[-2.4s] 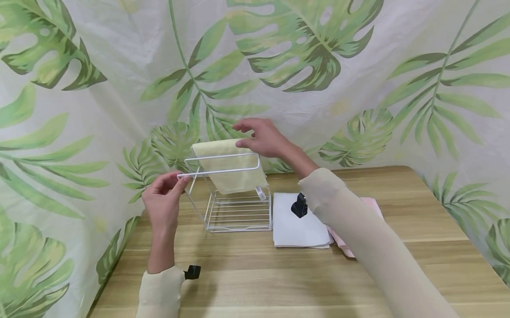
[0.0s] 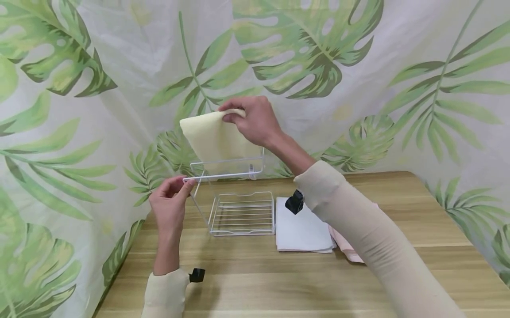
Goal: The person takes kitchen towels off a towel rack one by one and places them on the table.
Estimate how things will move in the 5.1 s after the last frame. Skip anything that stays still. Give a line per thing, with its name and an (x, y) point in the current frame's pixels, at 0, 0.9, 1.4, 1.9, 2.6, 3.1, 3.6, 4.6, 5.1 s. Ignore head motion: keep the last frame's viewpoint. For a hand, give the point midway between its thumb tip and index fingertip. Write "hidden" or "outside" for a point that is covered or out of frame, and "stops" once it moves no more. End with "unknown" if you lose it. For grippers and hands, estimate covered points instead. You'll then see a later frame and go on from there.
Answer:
pale yellow towel: (223, 141) (254, 116) (283, 120) (310, 131) (346, 162) (372, 184) (402, 200) hidden hidden
right hand: (213, 115) (249, 82) (282, 86) (308, 96) (342, 133) (366, 155) (395, 173) unknown

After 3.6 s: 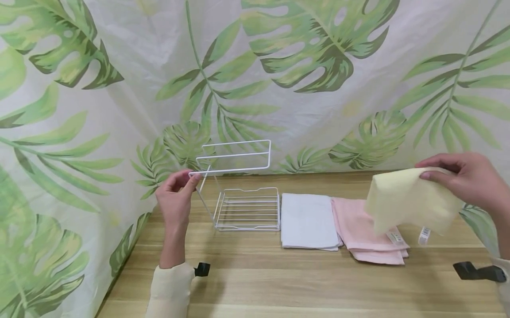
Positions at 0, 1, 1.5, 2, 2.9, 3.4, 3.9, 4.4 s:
pale yellow towel: (414, 200) hidden hidden (467, 251) (453, 238) (442, 233) (437, 228) (431, 225)

